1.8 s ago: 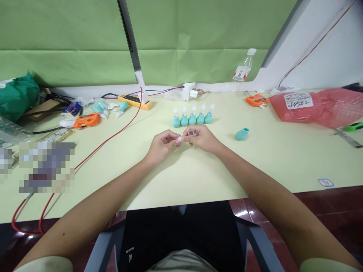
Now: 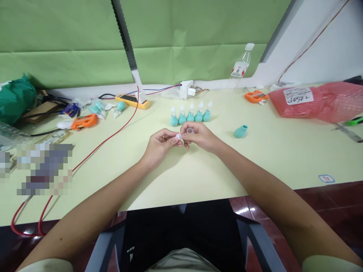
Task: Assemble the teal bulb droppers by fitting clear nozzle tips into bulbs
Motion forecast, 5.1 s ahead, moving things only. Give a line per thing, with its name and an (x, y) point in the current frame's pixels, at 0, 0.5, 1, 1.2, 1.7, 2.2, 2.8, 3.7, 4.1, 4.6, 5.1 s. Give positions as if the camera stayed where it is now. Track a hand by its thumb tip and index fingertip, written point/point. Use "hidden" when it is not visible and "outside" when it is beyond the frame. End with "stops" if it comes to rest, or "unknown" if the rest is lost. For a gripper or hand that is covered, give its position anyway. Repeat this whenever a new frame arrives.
white nozzle tip: (178, 137) (177, 138) (177, 136) (177, 137) (176, 137) (177, 138) (176, 138) (165, 134) (164, 134) (163, 131) (163, 128)
clear plastic nozzle collar: (189, 131) (188, 133) (185, 135) (185, 136) (184, 136) (182, 139) (183, 140) (168, 138) (167, 136) (167, 133) (169, 132)
teal rubber bulb: (240, 132) (240, 132) (240, 132) (240, 132) (240, 132) (240, 132) (240, 132) (235, 134) (214, 128) (179, 138) (175, 140)
left hand: (181, 139)/(178, 137) (181, 139)/(177, 139) (178, 136)/(176, 136) (178, 136)/(176, 137) (179, 137)/(174, 140) (178, 140)/(175, 143) (180, 139)/(176, 138) (163, 133)/(160, 126) (163, 132)/(158, 127) (159, 128)/(154, 126) (170, 131)/(164, 124)
right hand: (180, 136)/(183, 136) (176, 137)/(182, 137) (181, 140)/(180, 134) (181, 141)/(181, 133) (177, 141)/(181, 137) (178, 138)/(182, 138) (178, 128)/(181, 142) (234, 131)/(233, 124) (217, 129)/(209, 125) (178, 140)/(174, 129) (172, 145)/(173, 143)

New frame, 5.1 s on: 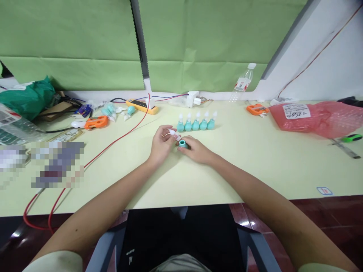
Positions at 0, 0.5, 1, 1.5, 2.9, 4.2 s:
white nozzle tip: (172, 132) (177, 135) (175, 139) (179, 142) hidden (180, 142)
clear plastic nozzle collar: (178, 137) (182, 139) (182, 141) (184, 144) (188, 153) (185, 147)
teal rubber bulb: (183, 144) (189, 143) (190, 143) (191, 145) (195, 153) (192, 150)
left hand: (179, 135)/(173, 129) (184, 138)/(178, 133) (185, 140)/(181, 139) (186, 140)/(182, 143) (188, 154)/(187, 158) (186, 140)/(182, 144)
right hand: (179, 148)/(180, 147) (184, 146)/(187, 147) (190, 146)/(188, 145) (190, 148)/(189, 148) (190, 163)/(191, 161) (184, 161)/(187, 157)

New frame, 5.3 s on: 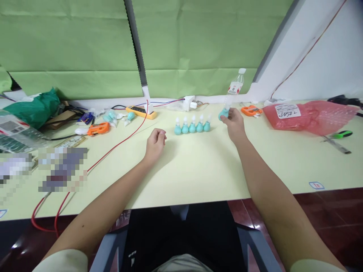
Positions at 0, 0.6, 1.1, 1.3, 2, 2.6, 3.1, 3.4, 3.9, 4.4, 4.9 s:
white nozzle tip: (228, 107) (219, 118) stops
clear plastic nozzle collar: (227, 110) (217, 121) stops
teal rubber bulb: (223, 115) (215, 127) (215, 127) (216, 128) stops
left hand: (163, 132)/(165, 135) (163, 133)/(166, 136) (161, 133)/(164, 136) (160, 133)/(162, 136) (161, 135)/(163, 137) (165, 131)/(161, 130) (166, 134)/(167, 130) (167, 134)/(167, 131) (167, 134)/(167, 131) (167, 134)/(167, 131) (175, 135)/(169, 123)
right hand: (219, 116)/(225, 112) (212, 128)/(217, 127) (213, 129)/(216, 127) (213, 129)/(216, 126) (218, 130)/(216, 126) (227, 131)/(224, 131) (226, 133)/(220, 133) (226, 133)/(220, 133) (226, 134)/(221, 134) (226, 133)/(220, 133) (224, 131)/(222, 125)

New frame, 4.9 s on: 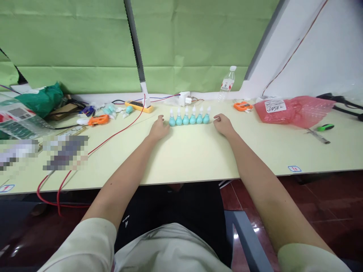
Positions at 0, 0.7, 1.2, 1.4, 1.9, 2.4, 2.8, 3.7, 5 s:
teal rubber bulb with clear collar: (172, 121) (172, 121) (171, 122) (181, 127) (191, 126) (191, 125) (193, 126) (195, 125) (195, 124)
white nozzle tip: (171, 112) (171, 112) (164, 116) (175, 117) (181, 123) (181, 124) (184, 129) hidden hidden
left hand: (169, 126)/(164, 116) (176, 127)/(175, 111) (168, 119)/(165, 110) (179, 120)/(175, 114) (185, 122)/(180, 121) (184, 123)/(180, 124) (187, 130)/(186, 131) (183, 131)/(186, 129) (184, 130)/(185, 128)
right hand: (215, 123)/(213, 118) (204, 116)/(203, 107) (186, 133)/(187, 132) (185, 132)/(185, 126) (187, 129)/(189, 128) (187, 128)/(189, 128) (189, 122)/(194, 126) stops

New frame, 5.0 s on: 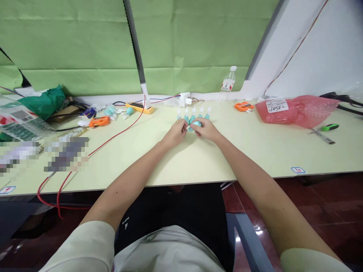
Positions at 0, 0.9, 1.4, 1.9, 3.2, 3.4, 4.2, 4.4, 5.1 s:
left hand: (184, 131)/(186, 129) (186, 132)/(188, 129) (190, 134)/(189, 135) (189, 135)/(190, 135) (188, 133)/(190, 135) (189, 133)/(191, 136) (189, 133)/(189, 136) (188, 134)/(189, 136) (190, 133)/(192, 131)

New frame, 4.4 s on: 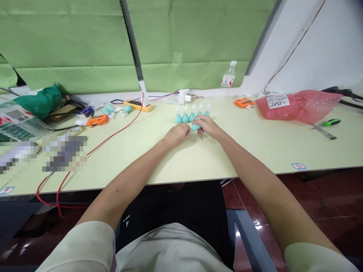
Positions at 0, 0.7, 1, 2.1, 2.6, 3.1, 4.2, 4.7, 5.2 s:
teal rubber bulb with clear collar: (196, 126) (198, 123) (198, 124) (199, 124) (199, 124) (199, 123) (206, 117) (204, 117) (197, 123)
white nozzle tip: hidden (191, 129) (191, 130) (192, 132) (190, 130) (189, 131) hidden (183, 123) (183, 121)
left hand: (187, 131)/(188, 134) (189, 131)/(191, 129) (188, 130)/(191, 130) (186, 129)/(189, 129) (191, 131)/(194, 127) (190, 132)/(191, 127) (184, 133)/(192, 131) (185, 126)/(187, 121) (186, 118)/(183, 123)
right hand: (192, 122)/(195, 125) (195, 120)/(197, 124) (194, 121)/(196, 124) (195, 123)/(197, 125) (196, 120)/(199, 123) (195, 122)/(196, 124) (203, 116)/(204, 118) (202, 111)/(203, 114) (192, 128)/(192, 128)

